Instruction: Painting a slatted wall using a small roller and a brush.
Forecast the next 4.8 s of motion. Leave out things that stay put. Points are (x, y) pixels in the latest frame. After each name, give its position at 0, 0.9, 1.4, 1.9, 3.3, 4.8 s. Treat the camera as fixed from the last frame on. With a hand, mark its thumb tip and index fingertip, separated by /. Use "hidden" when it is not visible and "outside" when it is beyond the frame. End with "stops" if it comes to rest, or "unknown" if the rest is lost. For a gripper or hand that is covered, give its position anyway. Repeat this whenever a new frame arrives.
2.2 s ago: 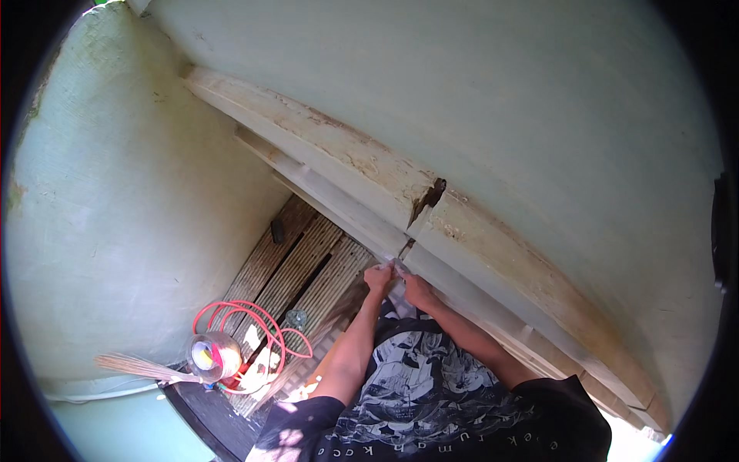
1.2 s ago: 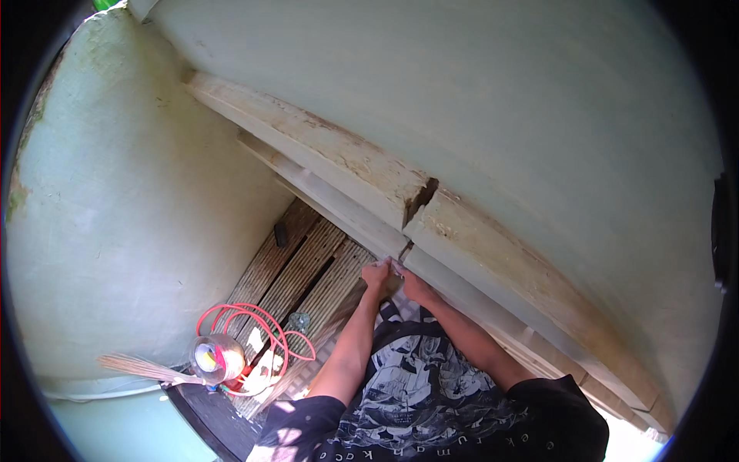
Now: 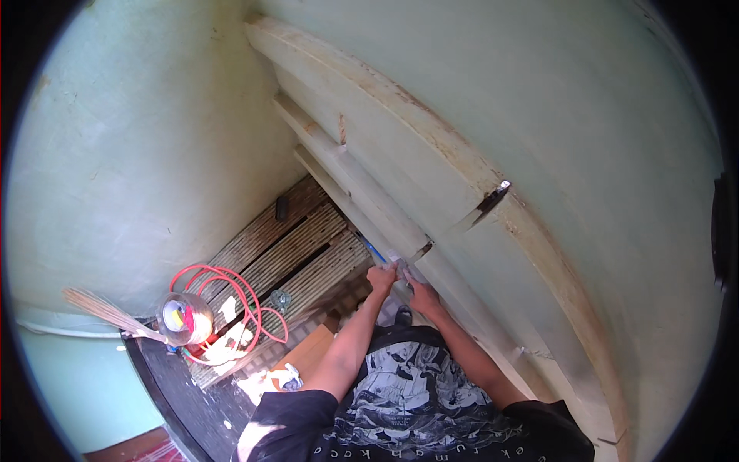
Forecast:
left hand: (395, 263)/(393, 272) (385, 280)/(386, 278) (371, 309)/(365, 303) (356, 306)/(351, 303) (384, 274)/(387, 275) (398, 276)/(393, 282)
right hand: (413, 294)/(405, 271) (416, 299)/(407, 274) (416, 296)/(411, 270) (417, 295)/(406, 272) (406, 284)/(400, 267) (412, 290)/(408, 294)

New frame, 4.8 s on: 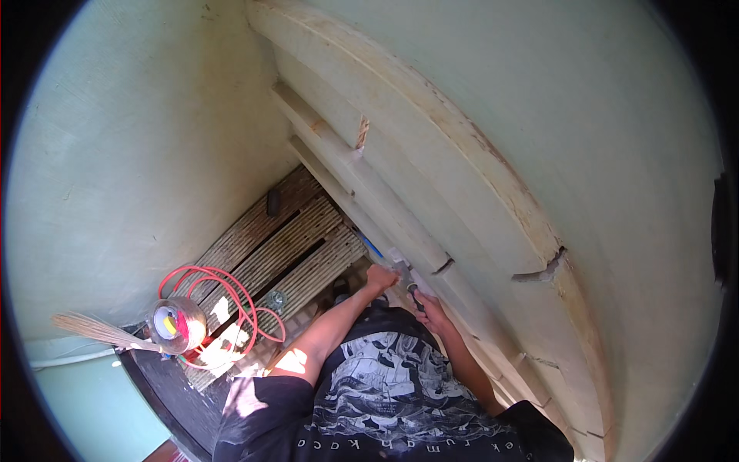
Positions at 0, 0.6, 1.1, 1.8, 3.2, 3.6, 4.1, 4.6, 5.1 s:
putty knife with black and yellow handle: (411, 286) (415, 291) (421, 304) (415, 299) (419, 284) (422, 293) (419, 295) (407, 278) (404, 269)
small grey piece of sandpaper: hidden hidden hidden hidden hidden hidden hidden (357, 258) (369, 239)
left hand: (396, 274)/(390, 280) (406, 296)/(420, 283) (418, 310)/(428, 300) (420, 296)/(420, 290) (417, 293)/(414, 288) (418, 292)/(415, 288) (414, 297)/(417, 289) (365, 268)/(357, 257) (372, 237)/(360, 231)
right hand: (413, 291)/(409, 294) (416, 283)/(411, 292) (414, 305)/(425, 296) (409, 302)/(420, 292) (409, 305)/(414, 306) (410, 310)/(417, 309) (413, 299)/(420, 288) (411, 300)/(404, 274) (413, 284)/(398, 263)

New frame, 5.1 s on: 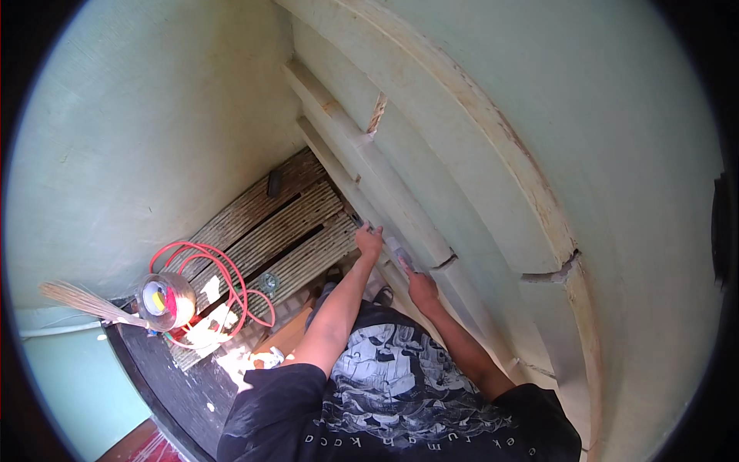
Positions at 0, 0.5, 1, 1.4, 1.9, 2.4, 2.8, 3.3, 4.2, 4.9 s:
putty knife with black and yellow handle: (405, 263) (405, 268) (405, 268) (402, 268) (401, 265) (403, 264) (405, 265) (404, 267) (403, 273) (406, 285)
right hand: (413, 280)/(400, 257) (413, 286)/(402, 262) (413, 287)/(403, 263) (409, 287)/(400, 262) (408, 288)/(399, 262) (408, 286)/(401, 260) (412, 282)/(402, 258) (411, 285)/(403, 260) (399, 270)/(401, 281) (399, 265)/(398, 278)

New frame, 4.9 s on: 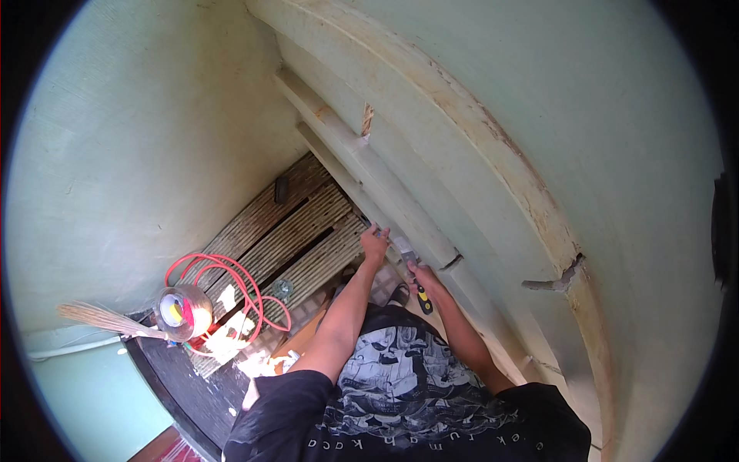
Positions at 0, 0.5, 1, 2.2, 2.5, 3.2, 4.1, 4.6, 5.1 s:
putty knife with black and yellow handle: (417, 282) (416, 278) (412, 277) (408, 285) (420, 280) (427, 289) (390, 295) (388, 262) (393, 257)
small grey piece of sandpaper: (380, 233) (381, 233) (381, 233) (375, 230) (373, 242) (400, 275) (404, 288) (406, 296) (408, 295)
left hand: (387, 230)/(378, 221) (385, 229)/(380, 225) (385, 230)/(379, 224) (385, 230)/(374, 222) (379, 249)/(371, 235) (399, 287)/(403, 265) (397, 280)/(399, 293) (382, 268)/(374, 270) (390, 257)/(375, 249)
right hand: (408, 263)/(408, 275) (405, 257)/(408, 274) (403, 256)/(404, 275) (396, 292)/(403, 285) (414, 296)/(424, 271) (429, 301)/(434, 279) (388, 292)/(392, 287) (401, 298)/(405, 296) (405, 297)/(407, 295)

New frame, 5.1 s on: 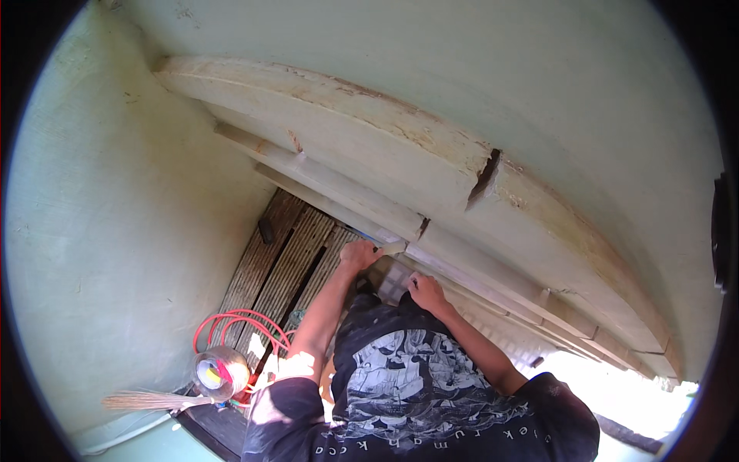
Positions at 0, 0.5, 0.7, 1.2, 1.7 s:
right hand: (409, 284)/(411, 281) (413, 282)/(416, 280) (408, 279)/(411, 278) (391, 280)/(391, 270) (395, 278)/(395, 269)

